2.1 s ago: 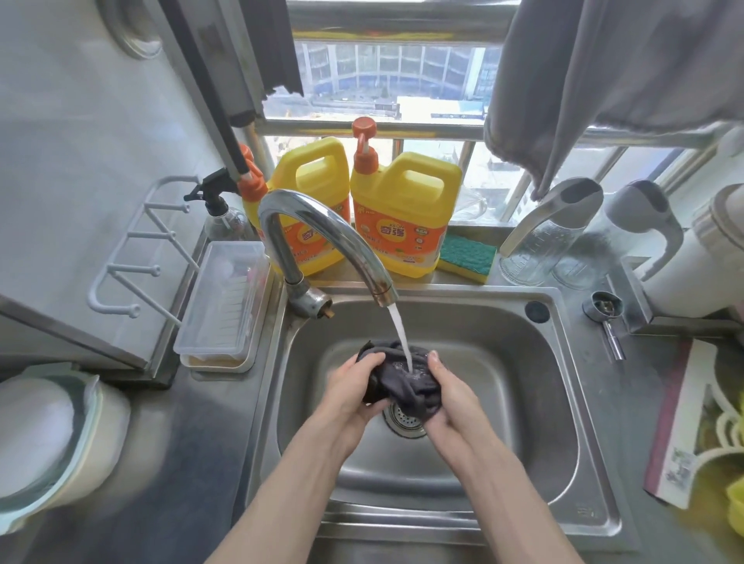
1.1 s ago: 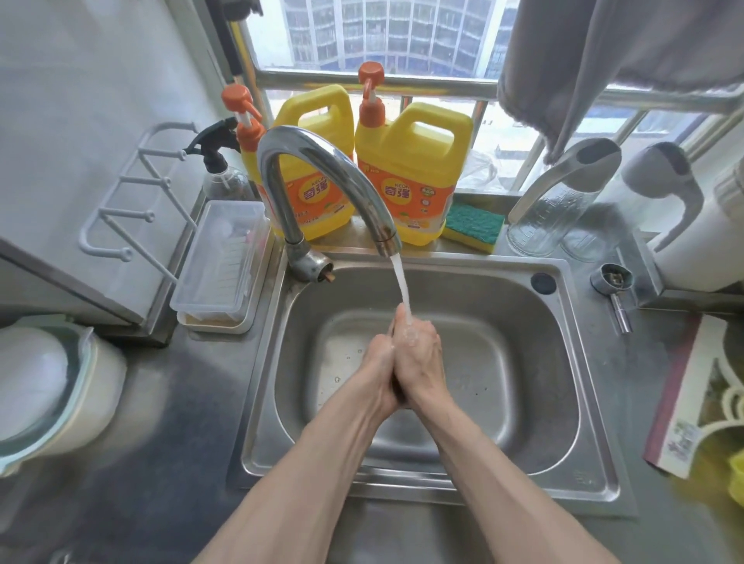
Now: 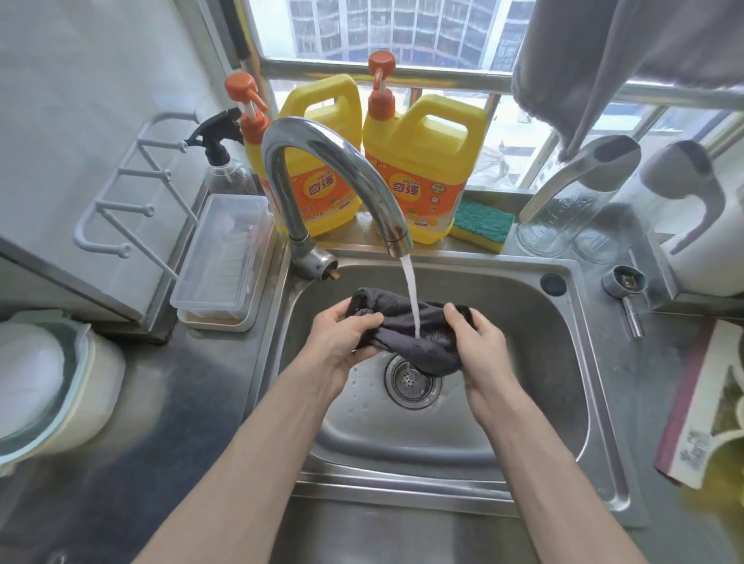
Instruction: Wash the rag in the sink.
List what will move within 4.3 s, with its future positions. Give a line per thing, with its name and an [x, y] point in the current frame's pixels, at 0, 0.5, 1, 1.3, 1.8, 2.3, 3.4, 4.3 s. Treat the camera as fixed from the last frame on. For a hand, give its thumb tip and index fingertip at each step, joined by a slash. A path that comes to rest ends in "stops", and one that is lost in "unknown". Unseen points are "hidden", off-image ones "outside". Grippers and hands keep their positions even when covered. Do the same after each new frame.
red and dark gray rag: [409, 331] [418, 334] [419, 330] [412, 327] [433, 343] [434, 336] [399, 328] [404, 352]
left hand: [384, 322]/[383, 305] [375, 292]/[378, 285] [416, 311]/[417, 301] [388, 298]/[396, 296] [394, 335]/[413, 313] [397, 332]/[412, 324] [414, 309]/[427, 323] [376, 352]/[379, 331]
right hand: [445, 306]/[436, 313] [436, 304]/[410, 305] [445, 302]/[423, 318] [457, 321]/[441, 314] [480, 303]/[460, 306] [464, 312]/[457, 299] [393, 304]/[390, 323] [406, 364]/[413, 343]

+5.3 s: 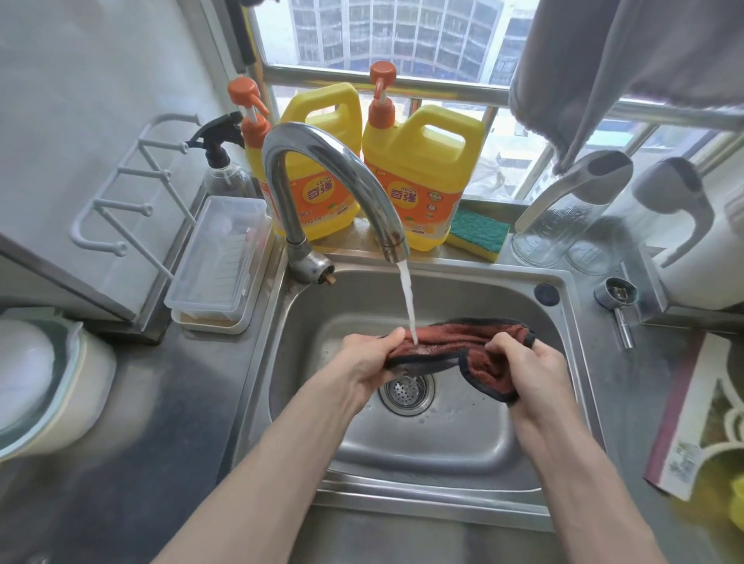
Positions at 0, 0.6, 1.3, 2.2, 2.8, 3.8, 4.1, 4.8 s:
red and dark gray rag: [459, 352] [425, 350] [377, 343] [413, 354] [419, 352] [429, 356] [401, 364] [370, 341]
left hand: [409, 332]/[413, 344] [375, 332]/[393, 316] [391, 316]/[409, 314] [394, 326]/[406, 361] [378, 337]/[387, 325] [393, 345]/[420, 313] [372, 348]/[393, 302] [350, 305]/[352, 285]
right hand: [485, 346]/[478, 337] [467, 335]/[454, 331] [362, 331]/[368, 318] [418, 320]/[415, 335] [462, 338]/[452, 324] [471, 331]/[462, 329] [437, 346]/[401, 349] [403, 324]/[385, 328]

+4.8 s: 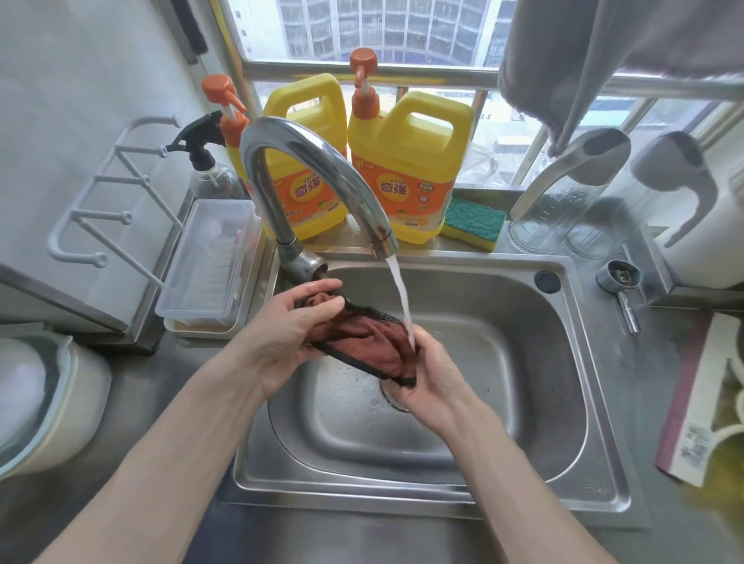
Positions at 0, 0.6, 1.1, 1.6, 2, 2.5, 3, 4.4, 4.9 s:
red and dark gray rag: [366, 340] [460, 342] [401, 338] [394, 364] [400, 370] [405, 351] [408, 356] [394, 351] [389, 348]
left hand: [343, 303]/[345, 283] [411, 322]/[421, 321] [386, 320]/[412, 328] [391, 319]/[408, 327] [376, 333]/[402, 344] [379, 336]/[379, 324] [383, 344]/[395, 326] [382, 320]/[395, 305] [394, 327]/[411, 326]
right hand: [400, 320]/[381, 325] [501, 322]/[494, 317] [387, 332]/[387, 321] [392, 305]/[389, 332] [401, 313]/[390, 339] [432, 332]/[428, 335] [432, 333]/[420, 335] [413, 333]/[389, 337] [370, 333]/[375, 348]

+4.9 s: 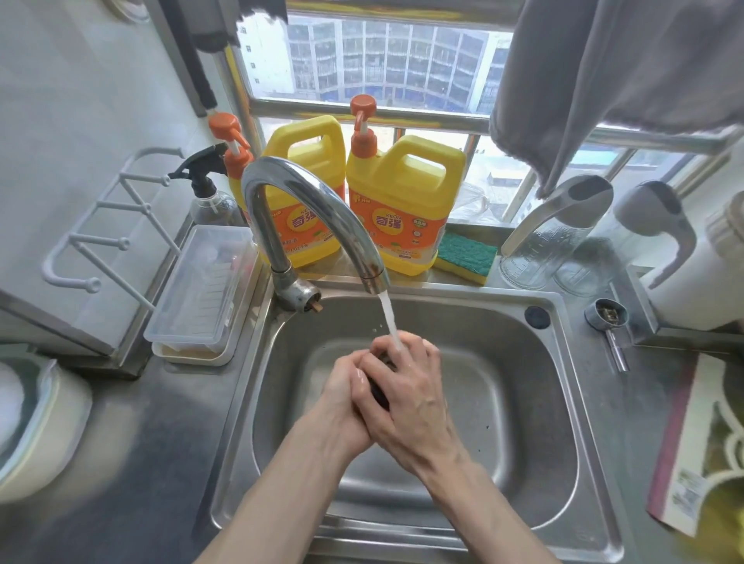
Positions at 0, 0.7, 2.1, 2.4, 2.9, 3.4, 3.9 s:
red and dark gray rag: [379, 381] [384, 406] [456, 384] [412, 382] [406, 384] [395, 362] hidden
left hand: [385, 359]/[402, 359] [379, 371]/[402, 387] [414, 383]/[421, 375] [368, 366]/[382, 357] [412, 368]/[414, 340] [402, 336]/[404, 333] [407, 331]/[419, 349]
right hand: [360, 366]/[365, 380] [393, 343]/[375, 371] [507, 343]/[484, 345] [460, 353]/[444, 360] [418, 333]/[397, 343] [406, 343]/[381, 343] [407, 337]/[383, 339]

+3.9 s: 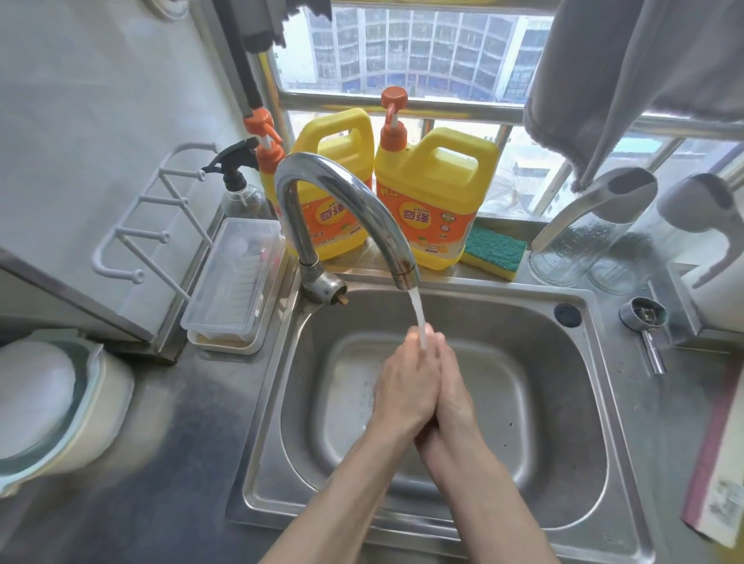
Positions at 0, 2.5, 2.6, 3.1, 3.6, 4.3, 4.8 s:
red and dark gray rag: hidden [442, 366] [445, 364] [453, 355] [449, 354] [438, 381] [487, 373]
small brass faucet valve stem: [342, 299] [348, 293] [351, 291] [352, 289] [350, 288] [351, 282] [351, 282]
left hand: [433, 326]/[445, 345] [326, 269]/[341, 299] [331, 270]/[350, 295] [331, 270]/[361, 296] [345, 275]/[366, 300] [447, 355]/[444, 357] [436, 354]/[458, 334]
right hand: [434, 332]/[408, 334] [448, 326]/[446, 351] [453, 325]/[454, 351] [455, 315]/[451, 339] [452, 309]/[442, 334] [448, 390]/[450, 342] [545, 325]/[515, 343]

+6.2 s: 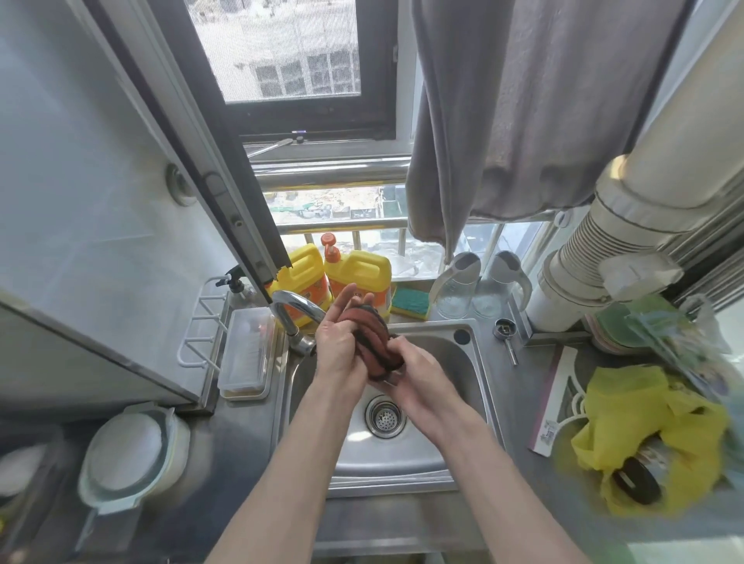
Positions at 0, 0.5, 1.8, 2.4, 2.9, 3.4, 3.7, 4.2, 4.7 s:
red and dark gray rag: [371, 341] [376, 338] [374, 366] [372, 366] [371, 367] [366, 361] [367, 362] stops
left hand: [368, 331]/[366, 286] [386, 360]/[384, 348] [385, 369]/[372, 374] [354, 328]/[362, 373] [359, 331]/[349, 388] [346, 314]/[352, 367] [355, 312]/[372, 358] [348, 320]/[349, 371] [366, 330]/[366, 368]
right hand: [380, 348]/[376, 348] [387, 325]/[372, 294] [396, 377]/[384, 358] [370, 348]/[366, 346] [382, 359]/[387, 373] [357, 337]/[372, 375] [375, 320]/[385, 366] [376, 334]/[376, 372] [372, 337]/[367, 375]

